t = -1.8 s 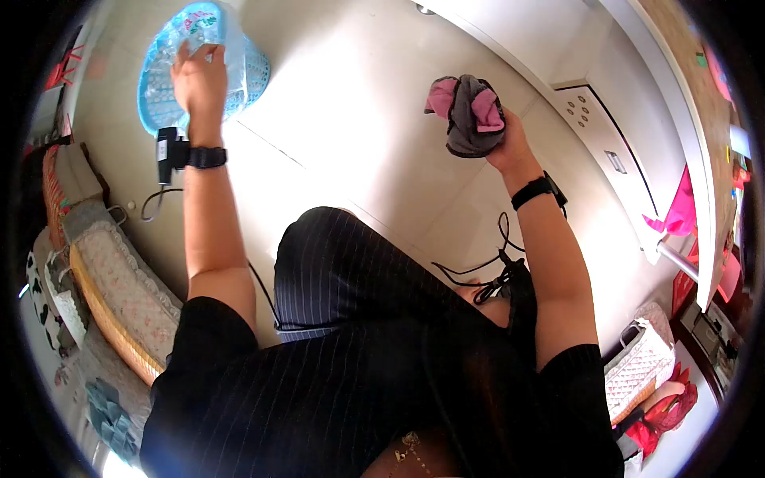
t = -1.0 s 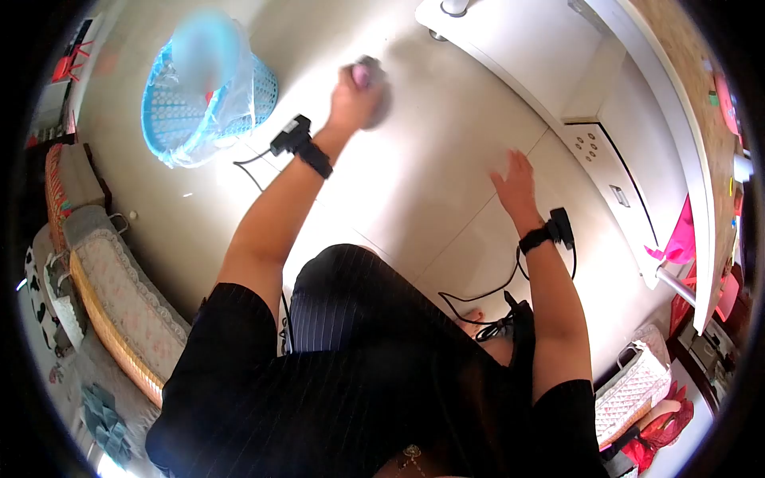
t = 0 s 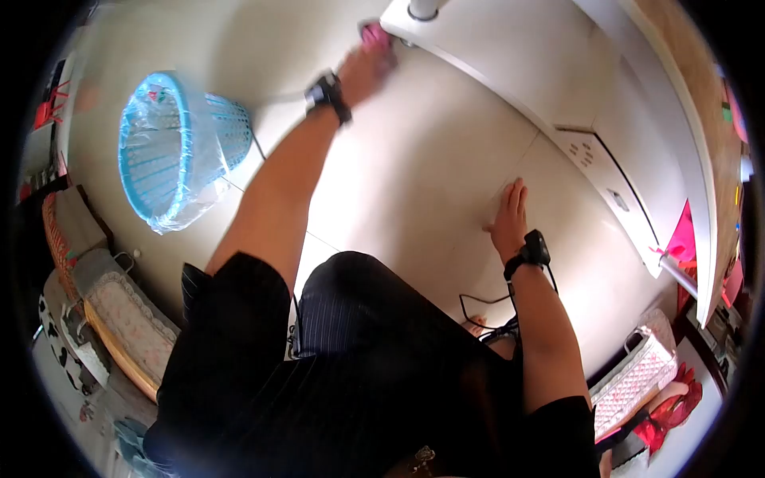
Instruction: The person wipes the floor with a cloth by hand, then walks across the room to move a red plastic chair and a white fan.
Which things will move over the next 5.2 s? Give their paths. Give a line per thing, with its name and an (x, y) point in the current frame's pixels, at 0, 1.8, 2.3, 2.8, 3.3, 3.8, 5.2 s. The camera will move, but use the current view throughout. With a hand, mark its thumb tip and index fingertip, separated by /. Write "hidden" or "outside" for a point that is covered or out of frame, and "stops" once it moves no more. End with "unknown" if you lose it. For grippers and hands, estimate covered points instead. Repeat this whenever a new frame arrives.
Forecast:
pink and grey cloth: (378, 43) (435, 95) (472, 205) (441, 109) (414, 235) (421, 150) (332, 228)
left hand: (384, 70)/(385, 57) (431, 115)/(434, 96) (453, 220)/(477, 202) (440, 133)/(451, 110) (390, 250)/(414, 235) (409, 178)/(418, 159) (344, 254)/(336, 224)

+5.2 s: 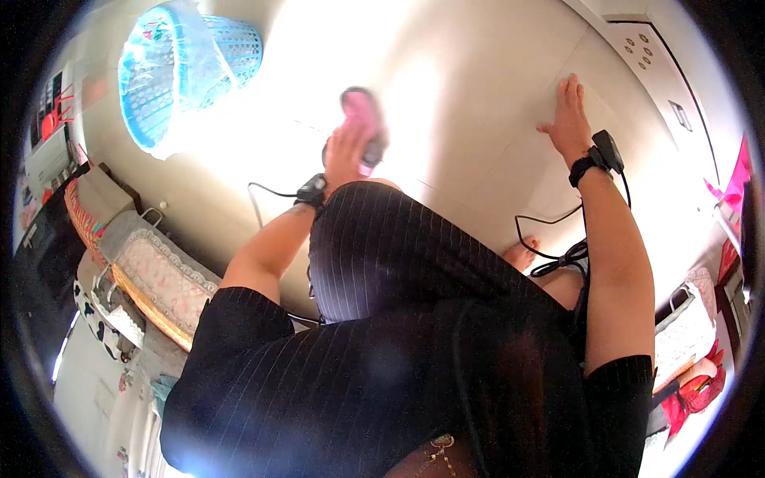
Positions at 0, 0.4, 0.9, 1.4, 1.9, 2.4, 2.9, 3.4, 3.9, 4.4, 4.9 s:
pink and grey cloth: (359, 127) (470, 108) (464, 98) (563, 88) (627, 146) (626, 259) (592, 148) (628, 182) (619, 183) (597, 195) (599, 146)
left hand: (375, 156)/(364, 121) (464, 145)/(470, 91) (421, 60)/(394, 27) (429, 102)/(415, 41) (426, 101)/(417, 43) (427, 103)/(424, 37) (564, 155)/(557, 118) (580, 163)/(575, 123) (590, 180)/(590, 140) (586, 178)/(586, 136) (577, 175)/(573, 132)
right hand: (542, 126)/(567, 82) (544, 120)/(567, 80) (440, 140)/(437, 99) (543, 117)/(549, 83) (619, 160)/(635, 149) (630, 254)/(633, 261) (586, 166)/(608, 147) (618, 198)/(636, 186) (613, 197)/(631, 184) (587, 210)/(608, 194) (588, 160)/(602, 139)

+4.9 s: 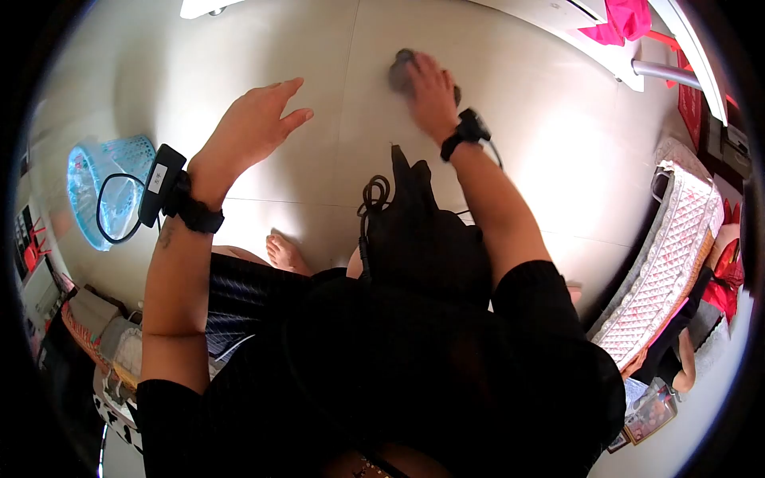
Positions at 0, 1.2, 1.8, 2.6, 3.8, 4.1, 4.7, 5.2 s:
pink and grey cloth: (414, 75) (403, 93) (415, 62) (469, 84) (344, 172) (413, 57) (350, 30) (580, 98)
left hand: (306, 109)/(296, 82) (294, 105)/(284, 77) (287, 110)/(278, 80) (296, 98)/(288, 72) (270, 102)/(260, 81) (276, 104)/(270, 78) (280, 105)/(270, 80) (307, 105)/(296, 81)
right hand: (414, 95)/(411, 67) (406, 113)/(399, 88) (418, 63)/(418, 53) (452, 78)/(469, 64) (349, 184)/(330, 172) (409, 80)/(399, 60) (345, 59)/(336, 39) (565, 98)/(574, 91)

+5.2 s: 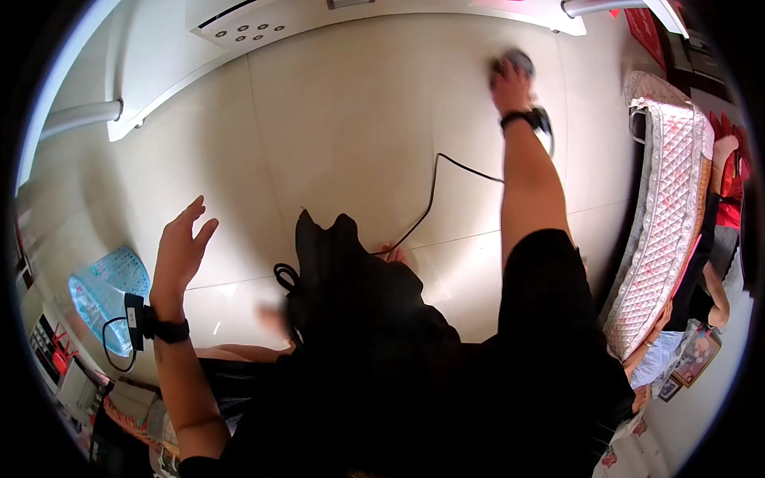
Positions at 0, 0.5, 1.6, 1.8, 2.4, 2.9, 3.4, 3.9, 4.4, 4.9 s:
pink and grey cloth: (512, 72) (541, 100) (486, 116) (524, 112) (541, 213) (487, 62) (417, 171) (498, 252) (288, 165) (386, 56)
left hand: (212, 222)/(200, 199) (219, 218)/(207, 195) (241, 200)/(231, 169) (240, 208)/(229, 180) (250, 197)/(239, 172) (264, 188)/(254, 163) (248, 205)/(239, 181) (232, 219)/(222, 193) (203, 213)/(191, 188) (193, 215)/(181, 193)
right hand: (495, 79)/(503, 66) (529, 86)/(534, 82) (482, 130)/(486, 114) (513, 107)/(516, 102) (549, 199)/(558, 209) (473, 66)/(479, 51) (409, 195)/(406, 175) (489, 239)/(509, 243) (291, 189)/(277, 167) (380, 69)/(380, 50)

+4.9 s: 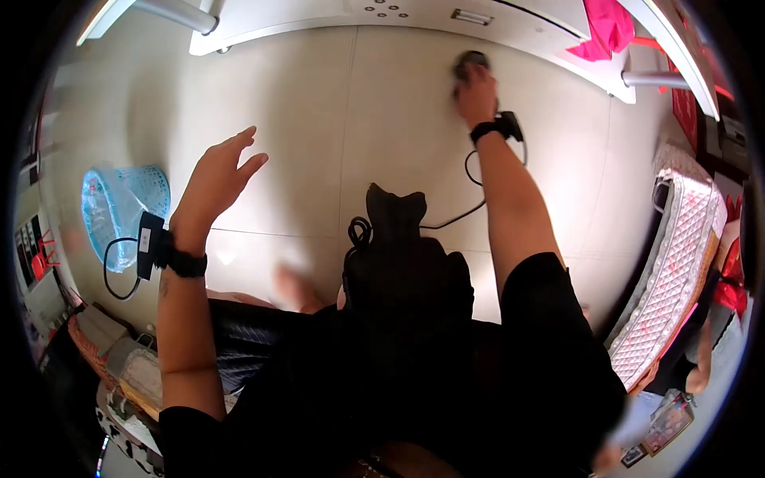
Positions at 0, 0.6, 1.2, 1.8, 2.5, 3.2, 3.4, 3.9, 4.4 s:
pink and grey cloth: (472, 73) (364, 136) (515, 233) (474, 118) (423, 156) (134, 192) (64, 228) (79, 245) (176, 294)
left hand: (260, 157)/(250, 131) (261, 150)/(251, 124) (255, 162)/(249, 134) (263, 157)/(256, 130) (238, 157)/(228, 132) (180, 272)/(185, 260) (177, 307)/(184, 291) (147, 307)/(147, 297) (180, 295)/(182, 287)
right hand: (463, 83)/(468, 66) (362, 153)/(351, 134) (506, 222)/(525, 221) (465, 123)/(471, 108) (422, 167)/(416, 155) (117, 159)/(122, 171) (56, 223)/(61, 234) (65, 235)/(73, 241) (154, 272)/(169, 273)

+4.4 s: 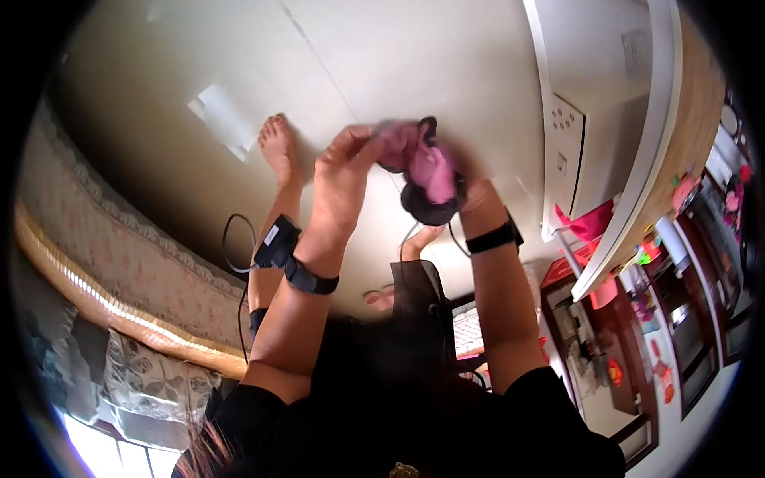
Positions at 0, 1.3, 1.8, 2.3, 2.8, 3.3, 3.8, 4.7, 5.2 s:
pink and grey cloth: (422, 167) (479, 146) (416, 124) (333, 103) (479, 72) (241, 45) (456, 55) (498, 73) hidden
left hand: (383, 145)/(386, 137) (418, 229)/(416, 213) (411, 215)/(408, 200) (392, 196)/(389, 175) (386, 173)/(382, 155) (296, 116)/(277, 84) (359, 136)/(360, 105) (333, 224)/(338, 212) (68, 374)/(69, 363)
right hand: (443, 141)/(419, 133) (462, 142)/(471, 142) (364, 171)/(361, 159) (318, 107)/(306, 94) (468, 71)/(481, 59) (247, 51)/(230, 40) (452, 56)/(465, 47) (558, 67)/(522, 53) unknown

